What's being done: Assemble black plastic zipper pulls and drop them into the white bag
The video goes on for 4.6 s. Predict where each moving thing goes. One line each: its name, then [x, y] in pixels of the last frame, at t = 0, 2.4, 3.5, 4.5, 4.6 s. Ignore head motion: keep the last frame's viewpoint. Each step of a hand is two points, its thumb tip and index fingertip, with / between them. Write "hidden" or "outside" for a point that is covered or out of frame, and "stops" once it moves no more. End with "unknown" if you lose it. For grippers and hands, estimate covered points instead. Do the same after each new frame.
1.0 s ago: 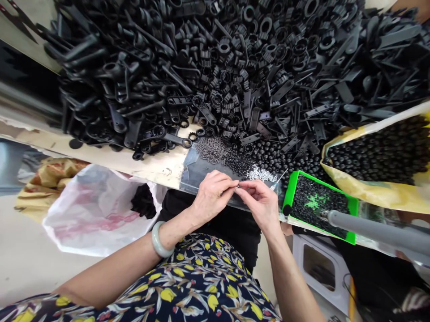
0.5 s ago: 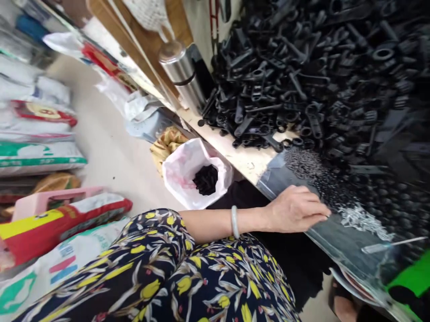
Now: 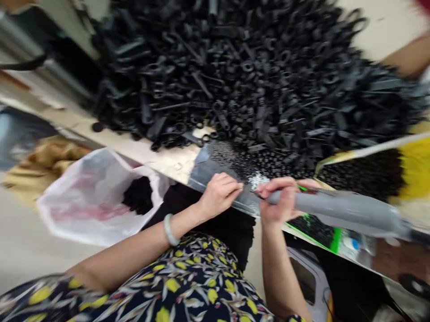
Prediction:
grey electric screwdriver: [339, 210] [366, 256] stops
left hand: [245, 187]/[246, 189] [170, 178]/[171, 172] [232, 172]/[227, 177] [248, 176]/[242, 182] [248, 176]/[242, 183]

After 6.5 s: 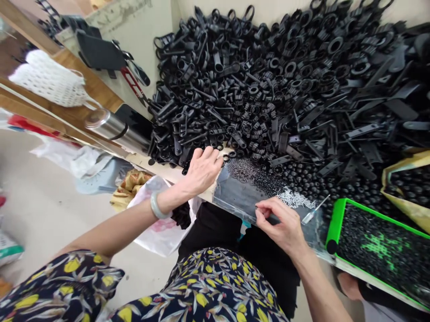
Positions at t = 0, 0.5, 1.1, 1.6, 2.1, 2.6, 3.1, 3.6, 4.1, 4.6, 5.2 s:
black plastic zipper pull: [220, 157] [220, 150] [254, 177] [247, 171] [245, 216] [245, 221] [243, 221] [240, 223] [239, 221] [237, 217] [235, 217]
tiny spring and pin: [257, 207] [257, 208] [267, 211] [269, 209] [258, 214] [252, 213] [250, 216] [249, 218] [248, 217] [246, 213] [245, 212]
left hand: [222, 166]/[222, 167] [228, 155]/[229, 144] [255, 166]/[254, 155] [249, 163]/[248, 152] [250, 201]/[254, 202] [253, 214]/[256, 209] [250, 214]/[256, 211] [250, 215]/[255, 215] [248, 213]/[253, 214] [245, 210]/[249, 214] [243, 209]/[248, 214]
right hand: [259, 212]/[257, 208] [261, 212]/[259, 210] [271, 214]/[268, 212] [272, 212]/[270, 210] [263, 220]/[259, 217] [256, 220]/[252, 215] [254, 225]/[245, 217] [254, 225]/[247, 220] [252, 222]/[249, 219] [249, 217]/[247, 216] [248, 218]/[246, 214]

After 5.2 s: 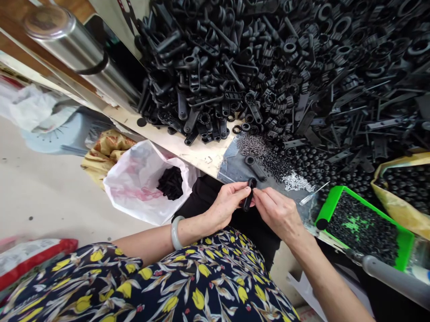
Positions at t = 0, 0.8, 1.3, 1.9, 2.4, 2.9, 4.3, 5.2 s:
black plastic zipper pull: [249, 195] [248, 193] [248, 195] [249, 196] [250, 195] [251, 193] [239, 196] [240, 167]
left hand: [258, 189]/[259, 193] [259, 189]/[259, 190] [257, 193]/[256, 187] [258, 191]/[256, 186] [259, 190]/[256, 186] [259, 189]/[255, 184] [250, 192]/[245, 187] [255, 164]/[242, 158]
right hand: [256, 197]/[253, 192] [257, 193]/[258, 201] [259, 206]/[248, 202] [259, 195]/[254, 193] [256, 193]/[257, 196] [255, 192]/[258, 195] [265, 182]/[264, 172] [326, 157]/[321, 152]

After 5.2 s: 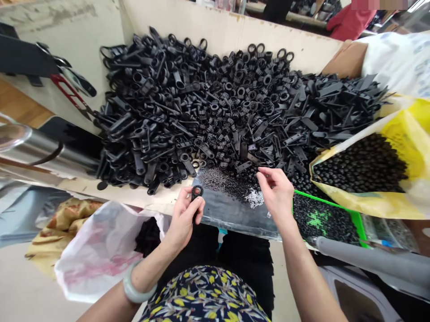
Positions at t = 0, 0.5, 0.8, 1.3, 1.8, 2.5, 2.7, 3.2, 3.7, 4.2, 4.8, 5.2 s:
black plastic zipper pull: [196, 203] [214, 208] [217, 207] [220, 210] [218, 212] [218, 211] [222, 212] [217, 207] [219, 207] [220, 208] [224, 223] [225, 229]
flat black plastic cover piece: hidden hidden hidden hidden hidden [242, 207] [228, 217] [221, 217] [223, 219] hidden hidden hidden
left hand: [206, 196]/[198, 193] [220, 200]/[216, 199] [219, 199]/[219, 197] [220, 198]/[228, 197] [226, 203]/[225, 200] [218, 197]/[225, 200] [226, 205]/[225, 198] [225, 203]/[220, 195] [225, 205]/[224, 195] [229, 206]/[231, 201] [230, 221]/[237, 218] [233, 234]/[241, 221]
right hand: [260, 174]/[258, 170] [271, 174]/[266, 173] [273, 173]/[268, 173] [273, 181]/[270, 180] [278, 162]/[276, 158] [247, 206]/[242, 202] [232, 218]/[224, 219] [229, 228]/[222, 214] [228, 229]/[222, 214] [227, 230]/[224, 215] [230, 222]/[228, 210] [229, 224]/[223, 217]

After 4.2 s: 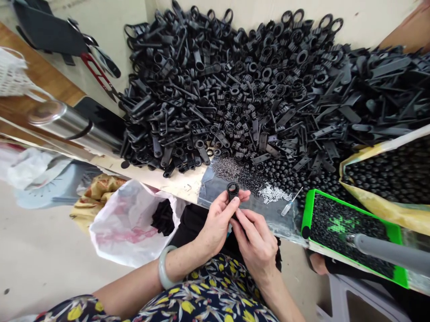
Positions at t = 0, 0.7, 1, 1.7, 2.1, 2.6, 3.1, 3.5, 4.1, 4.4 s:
black plastic zipper pull: [232, 199] [235, 213] [235, 220] [235, 222] [233, 224] [237, 217] [237, 219] [245, 208] [242, 214] [231, 208]
left hand: [242, 197]/[244, 193] [242, 212]/[249, 211] [244, 226]/[253, 215] [240, 233]/[244, 237] [237, 232]/[241, 236] [239, 222]/[246, 217] [243, 224]/[238, 233] [244, 217]/[249, 206] [243, 219]/[247, 213] [234, 216]/[234, 208]
right hand: [238, 221]/[236, 206] [242, 214]/[240, 201] [240, 215]/[234, 208] [231, 230]/[225, 209] [230, 232]/[224, 210] [237, 222]/[232, 208] [237, 221]/[232, 209] [247, 212]/[241, 202] [243, 214]/[239, 206] [233, 213]/[228, 199]

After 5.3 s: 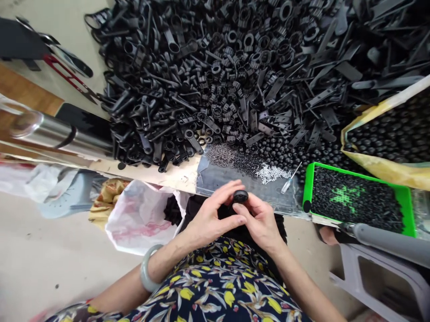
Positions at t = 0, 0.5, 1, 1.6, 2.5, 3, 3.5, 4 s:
black plastic zipper pull: [236, 199] [239, 209] [235, 190] [220, 193] [243, 188] [245, 187] [244, 185] hidden
left hand: [245, 217]/[240, 186] [248, 223]/[251, 205] [233, 207]/[235, 196] [223, 200]/[230, 200] [237, 188]/[245, 183] [245, 189]/[247, 184] [245, 189]/[245, 184] [241, 192]/[249, 177]
right hand: [235, 204]/[230, 202] [236, 216]/[231, 215] [234, 190]/[231, 183] [219, 196]/[210, 191] [269, 161]/[269, 158] [259, 187]/[256, 180] [245, 187]/[246, 188] [245, 189]/[245, 185]

